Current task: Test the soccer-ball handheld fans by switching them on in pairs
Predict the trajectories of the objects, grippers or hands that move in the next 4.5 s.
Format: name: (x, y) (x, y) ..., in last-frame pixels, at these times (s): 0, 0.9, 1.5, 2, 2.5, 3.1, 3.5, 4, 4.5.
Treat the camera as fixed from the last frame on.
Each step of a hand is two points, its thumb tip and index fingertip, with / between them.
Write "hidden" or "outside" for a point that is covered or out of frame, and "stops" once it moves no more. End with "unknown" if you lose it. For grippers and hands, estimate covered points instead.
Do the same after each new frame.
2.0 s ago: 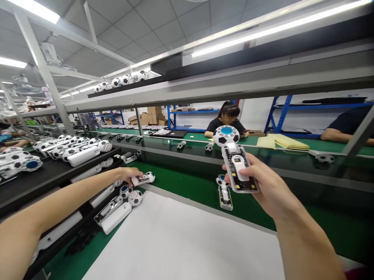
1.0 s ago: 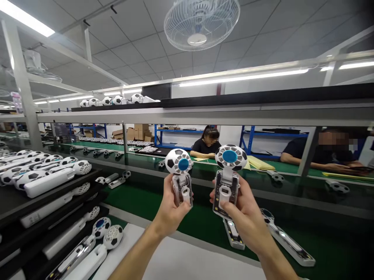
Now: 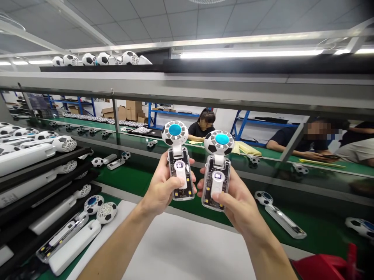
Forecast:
soccer-ball handheld fan: (217, 170) (220, 169) (235, 182) (222, 189) (214, 193) (281, 209) stops
soccer-ball handheld fan: (178, 160) (186, 168) (170, 163) (144, 166) (170, 193) (175, 190) (174, 185) (177, 182) (175, 187)
left hand: (189, 178)/(183, 156) (197, 183)/(192, 162) (186, 169)/(176, 164) (162, 162)/(156, 163) (181, 190)/(180, 167) (182, 177)/(171, 163) (182, 174)/(169, 158) (173, 182)/(171, 150) (183, 183)/(167, 159)
right hand: (210, 187)/(207, 166) (214, 182)/(209, 164) (227, 176)/(223, 174) unknown

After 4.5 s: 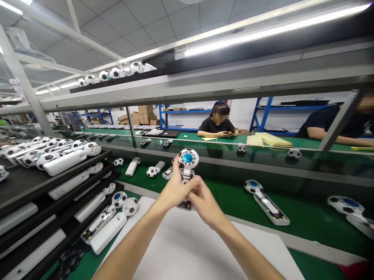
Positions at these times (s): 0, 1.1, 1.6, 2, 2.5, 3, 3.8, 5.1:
soccer-ball handheld fan: (187, 177) hidden hidden (137, 230) stops
soccer-ball handheld fan: (168, 172) (184, 166) (193, 174) (222, 168) (229, 164) (229, 166) (230, 170) (258, 156)
soccer-ball handheld fan: (155, 169) (155, 169) (172, 166) (169, 166) (170, 185) (256, 142) (223, 124) (219, 149)
left hand: (196, 176)/(179, 155) (165, 200)/(172, 195) (179, 169)/(175, 167) (173, 162)/(169, 160) (168, 190)/(166, 186) (223, 169)/(210, 144) (215, 153)/(208, 130) (221, 174)/(224, 151)
right hand: (182, 187)/(184, 179) (175, 170)/(179, 168) (191, 173)/(191, 176) (224, 174)/(222, 173) (230, 175)/(228, 164) (229, 178)/(225, 156) (232, 185)/(225, 156) (251, 169)/(250, 148)

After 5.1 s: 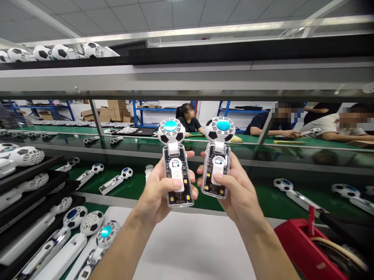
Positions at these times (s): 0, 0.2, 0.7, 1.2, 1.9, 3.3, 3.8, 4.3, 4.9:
soccer-ball handheld fan: (218, 157) (217, 158) (214, 169) (212, 176) (173, 180) (190, 169) (266, 188) stops
soccer-ball handheld fan: (175, 163) (175, 163) (135, 166) (149, 166) (236, 194) stops
soccer-ball handheld fan: (116, 180) (116, 180) (116, 180) (116, 180) (116, 180) (116, 180) (159, 186) (165, 163) (173, 149)
soccer-ball handheld fan: (148, 173) (148, 173) (148, 173) (148, 173) (148, 173) (148, 173) (188, 181) (202, 175) (208, 152)
left hand: (186, 180)/(190, 153) (185, 179)/(189, 153) (153, 162)/(149, 167) (160, 160)/(152, 160) (174, 161)/(172, 162) (165, 171)/(161, 167) (161, 192)/(158, 191) (169, 170)/(169, 164) (179, 170)/(174, 148)

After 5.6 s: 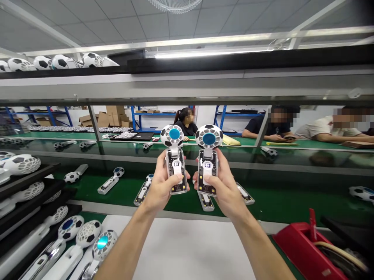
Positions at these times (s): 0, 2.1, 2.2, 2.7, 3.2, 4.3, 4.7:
soccer-ball handheld fan: hidden (166, 184) hidden (158, 183) (181, 193) stops
soccer-ball handheld fan: (208, 159) (259, 194) (206, 187) (198, 186) (240, 197) stops
soccer-ball handheld fan: (144, 190) (144, 190) (144, 190) (144, 190) (181, 193) (182, 163) hidden
soccer-ball handheld fan: (111, 180) (111, 180) (111, 180) (111, 180) (146, 182) (159, 157) (161, 158)
left hand: (185, 174)/(173, 150) (159, 167)/(156, 168) (164, 171)/(164, 169) (168, 182)/(163, 178) (150, 186)/(145, 184) (169, 174)/(166, 148) (165, 174)/(173, 155)
right hand: (204, 173)/(213, 147) (228, 167)/(225, 163) (206, 169)/(204, 168) (199, 184)/(203, 180) (178, 198)/(184, 195) (192, 178)/(197, 153) (212, 179)/(199, 157)

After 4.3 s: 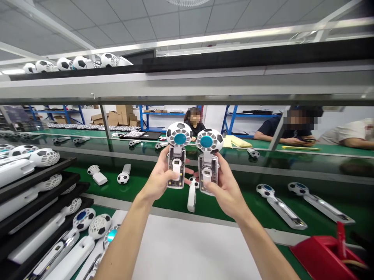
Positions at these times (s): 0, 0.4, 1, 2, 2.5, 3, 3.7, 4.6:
soccer-ball handheld fan: (209, 161) hidden (219, 161) (218, 163) (255, 193) (257, 182) (225, 192) (225, 192)
soccer-ball handheld fan: (177, 155) (179, 156) (186, 155) (188, 159) (157, 175) (147, 164) (165, 177) (166, 179)
left hand: (180, 174)/(177, 147) (177, 174)/(185, 155) (193, 178)/(181, 146) (196, 174)/(186, 150) (170, 160)/(163, 161) (164, 159)/(157, 162) (181, 166)/(176, 173) (182, 166)/(176, 171)
right hand: (204, 179)/(209, 154) (227, 181)/(213, 158) (209, 182)/(212, 150) (213, 175)/(214, 148) (252, 180)/(240, 181) (232, 167)/(236, 165) (186, 184)/(185, 178) (172, 195)/(172, 190)

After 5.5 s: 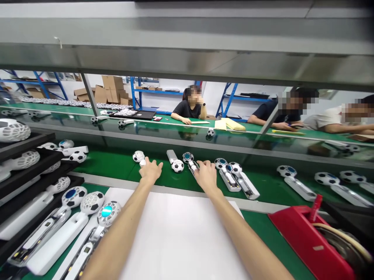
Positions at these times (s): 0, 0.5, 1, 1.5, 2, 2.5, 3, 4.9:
soccer-ball handheld fan: (142, 159) (149, 158) (157, 160) (162, 136) (182, 123) (192, 125) (200, 127) (172, 163)
soccer-ball handheld fan: (175, 160) (180, 161) (185, 155) (197, 140) (212, 135) (222, 133) (228, 134) hidden
left hand: (162, 165)/(156, 164) (158, 158)/(154, 157) (160, 152)/(163, 155) (170, 151)/(163, 131) (184, 159)/(184, 136) (193, 164)/(191, 138) (201, 158)/(197, 140) (181, 163)/(175, 158)
right hand: (195, 169)/(195, 163) (172, 155)/(176, 155) (185, 152)/(188, 154) (195, 151)/(197, 142) (206, 153)/(212, 126) (212, 154)/(219, 121) (221, 151)/(221, 123) unknown

